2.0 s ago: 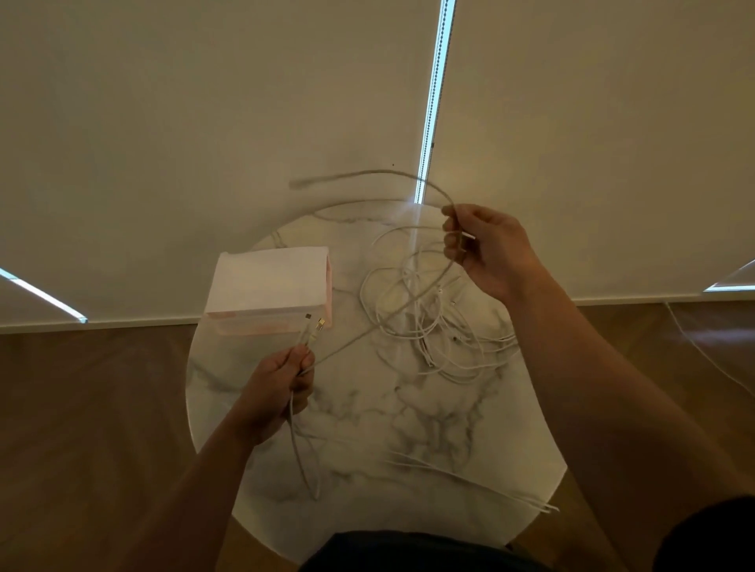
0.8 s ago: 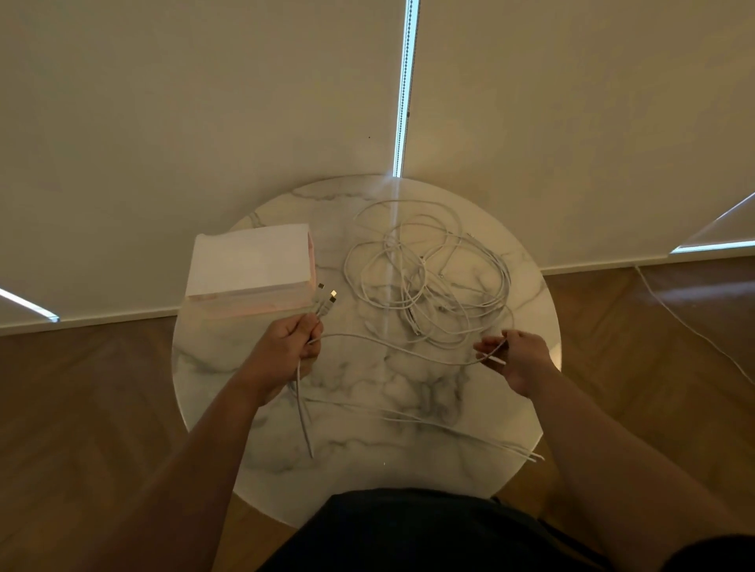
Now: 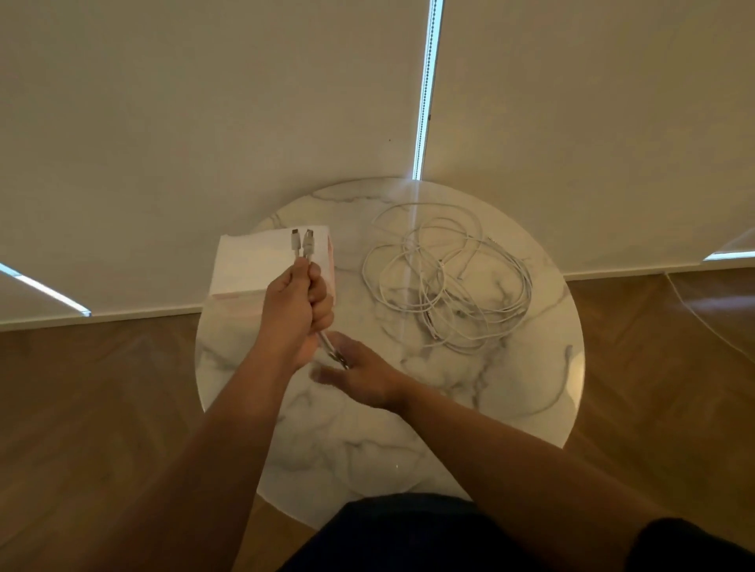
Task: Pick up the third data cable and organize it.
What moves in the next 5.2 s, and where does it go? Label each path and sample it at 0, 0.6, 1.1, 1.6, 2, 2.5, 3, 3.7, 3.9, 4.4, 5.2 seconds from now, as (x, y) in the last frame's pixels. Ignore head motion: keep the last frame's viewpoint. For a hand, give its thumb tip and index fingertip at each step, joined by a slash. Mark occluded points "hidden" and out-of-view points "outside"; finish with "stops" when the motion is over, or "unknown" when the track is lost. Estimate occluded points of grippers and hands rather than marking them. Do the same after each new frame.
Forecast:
bundle of white data cables: (335, 351) (355, 370) (402, 379) (396, 368) (388, 361) (423, 362) (343, 368) (374, 400) (377, 397) (384, 399) (383, 396)
left hand: (301, 258)/(318, 278) (217, 275)/(232, 287) (374, 349)/(378, 369) (309, 310)/(313, 324) (260, 288)/(268, 303) (357, 330)/(357, 349) (338, 266)/(343, 286) (260, 313)/(271, 323) (242, 324)/(253, 331) (264, 318)/(274, 327) (308, 322)/(319, 335)
right hand: (310, 374)/(305, 358) (433, 406)/(466, 416) (416, 382)/(417, 400) (449, 409)/(477, 435) (455, 417)/(478, 432) (441, 421)/(466, 358) (329, 417)/(327, 396) (466, 437)/(495, 452) (483, 441)/(507, 454) (449, 427)/(459, 396) (395, 310)/(397, 312)

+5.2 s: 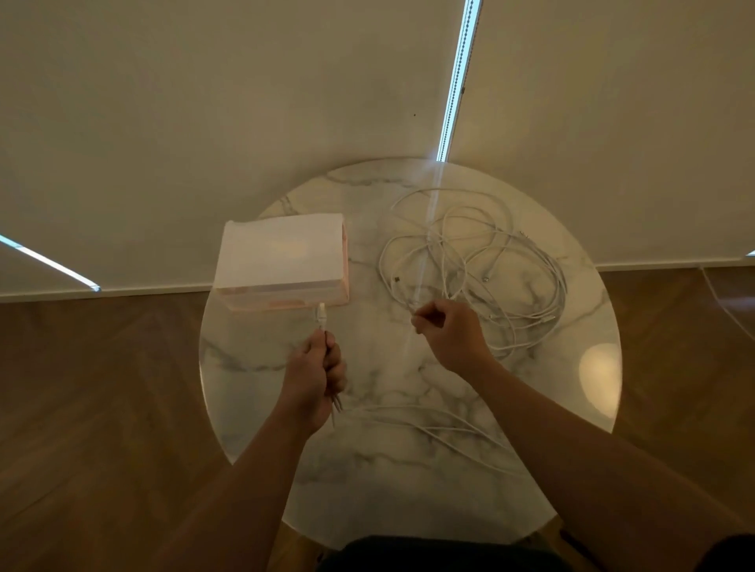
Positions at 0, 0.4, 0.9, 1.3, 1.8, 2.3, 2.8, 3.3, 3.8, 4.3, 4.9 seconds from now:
bundle of white data cables: (401, 419) (412, 418) (415, 419) (419, 418) (419, 418) (419, 419) (421, 421) (423, 420) (424, 423) (424, 424) (430, 424)
white data cable: (413, 309) (407, 326) (396, 346) (400, 359) (399, 364) (400, 364) (401, 362) (406, 359) (418, 330) (420, 343) (438, 332)
left hand: (319, 330)/(331, 347) (343, 318)/(362, 334) (364, 321)/(377, 337) (369, 325)/(383, 344) (377, 326)/(388, 347) (380, 330)/(390, 350) (383, 324)/(396, 352) (384, 321)/(400, 355) (366, 310)/(378, 335) (360, 313)/(375, 339) (364, 319)/(380, 345)
right hand: (416, 318)/(418, 321) (391, 316)/(392, 319) (374, 341)/(388, 342) (382, 306)/(379, 310) (381, 289)/(389, 289) (379, 314)/(384, 307) (380, 301)/(388, 301) (389, 297)/(399, 320) (425, 317)/(419, 333) (427, 311)/(426, 316) (436, 288)/(432, 297)

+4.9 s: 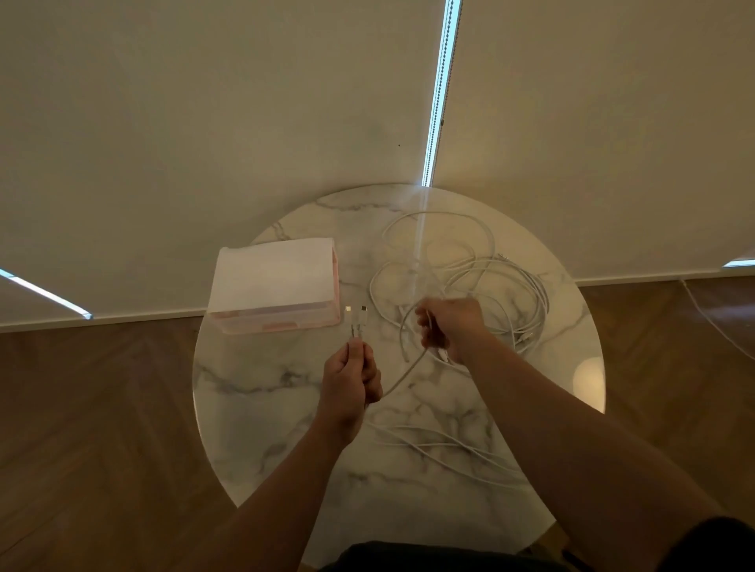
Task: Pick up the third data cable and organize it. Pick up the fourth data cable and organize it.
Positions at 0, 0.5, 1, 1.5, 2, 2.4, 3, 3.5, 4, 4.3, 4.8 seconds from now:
bundle of white data cables: (419, 439) (424, 440) (424, 440) (423, 441) (422, 442) (421, 445) (424, 448) (418, 453) stops
white data cable: (425, 349) (431, 322) (450, 333) (460, 338) (464, 304) (461, 268) (471, 280) (443, 247) (448, 209) (409, 262) (409, 304)
left hand: (354, 339)/(368, 363) (350, 333)/(364, 357) (343, 334)/(357, 356) (341, 338)/(355, 361) (341, 340)/(355, 363) (339, 342)/(353, 365) (337, 345)/(353, 369) (329, 365)/(342, 389) (323, 365)/(335, 391) (306, 350)/(321, 372) (327, 348)/(337, 378)
right hand: (422, 307)/(418, 315) (434, 277)/(431, 276) (440, 265)/(430, 275) (441, 259)/(430, 275) (435, 228)/(420, 238) (435, 214)/(418, 214) (450, 246)/(442, 248) (444, 191)/(434, 193) (445, 167)/(434, 122) (411, 262)/(411, 249) (476, 219)/(470, 233)

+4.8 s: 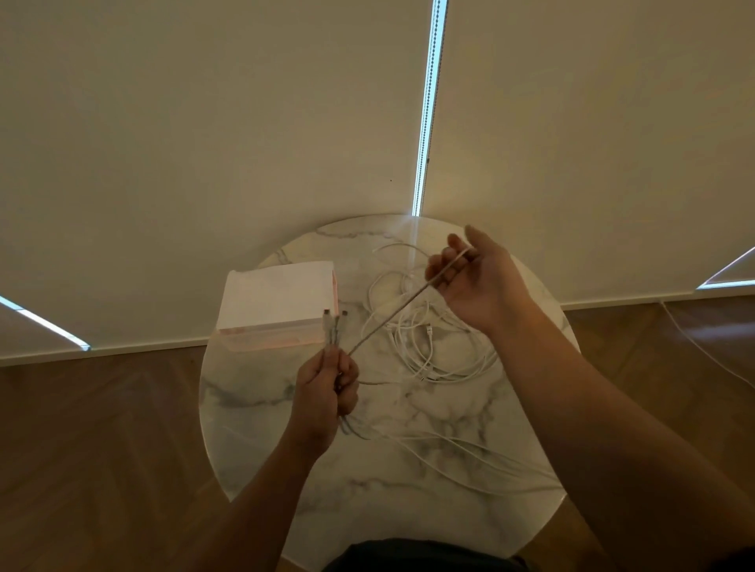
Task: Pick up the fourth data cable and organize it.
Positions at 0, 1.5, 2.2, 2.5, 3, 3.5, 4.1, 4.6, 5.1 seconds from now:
bundle of white data cables: (413, 442) (305, 412) (362, 415) (383, 414) (398, 392) (391, 379) (417, 416) (339, 402) (345, 393)
left hand: (332, 347)/(342, 372) (285, 316)/(297, 345) (300, 347)/(313, 367) (369, 393)/(371, 408) (320, 328)/(321, 353) (307, 313)/(312, 339) (309, 349)/(320, 371) (359, 310)/(365, 333) (264, 290)/(275, 307)
right hand: (457, 232)/(452, 243) (292, 444)/(304, 443) (410, 424)/(418, 442) (390, 408)/(398, 432) (453, 465)/(472, 471) (417, 424)/(449, 442) (499, 472)/(513, 492) (337, 459)/(329, 372) (359, 414)/(391, 428)

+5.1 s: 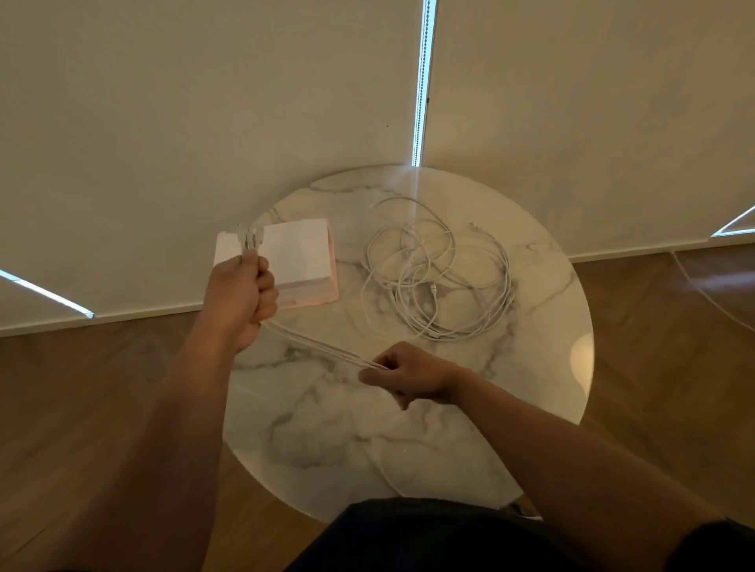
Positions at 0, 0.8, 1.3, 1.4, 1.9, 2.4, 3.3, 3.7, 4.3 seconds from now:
bundle of white data cables: (342, 355) (380, 348) (394, 347) (395, 337) (400, 341) (420, 358) (386, 408) (361, 384) (400, 411)
left hand: (249, 250)/(262, 269) (347, 330)/(349, 346) (302, 306)/(304, 324) (294, 303)/(297, 320) (266, 307)/(270, 318) (304, 315)/(307, 331) (299, 315)/(309, 331) (288, 332)/(291, 336) (326, 320)/(337, 335)
right hand: (358, 376)/(391, 388) (387, 357)/(415, 373) (445, 391)/(478, 392) (446, 377)/(477, 384) (465, 379)/(495, 385) (529, 431)/(546, 419) (425, 432)/(417, 355) (376, 392)/(387, 405) (397, 335)/(413, 351)

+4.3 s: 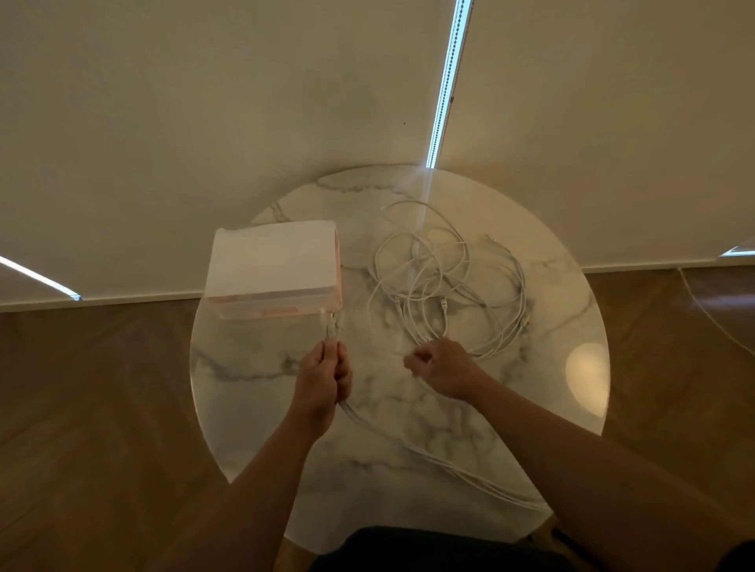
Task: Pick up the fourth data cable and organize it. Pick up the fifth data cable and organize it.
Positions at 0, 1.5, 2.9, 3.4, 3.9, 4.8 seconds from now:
bundle of white data cables: (407, 447) (412, 467) (412, 459) (417, 461) (422, 461) (425, 460)
white data cable: hidden hidden (428, 298) (399, 304) (404, 382) (424, 354)
left hand: (331, 340)/(343, 358) (359, 351)/(368, 376) (326, 349)/(354, 359) (331, 351)/(340, 370) (333, 348)/(341, 370) (341, 345)/(350, 366)
right hand: (405, 358)/(421, 375) (353, 328)/(359, 337) (446, 353)/(447, 357) (410, 361)/(413, 359) (458, 331)/(455, 342) (485, 319)/(479, 317)

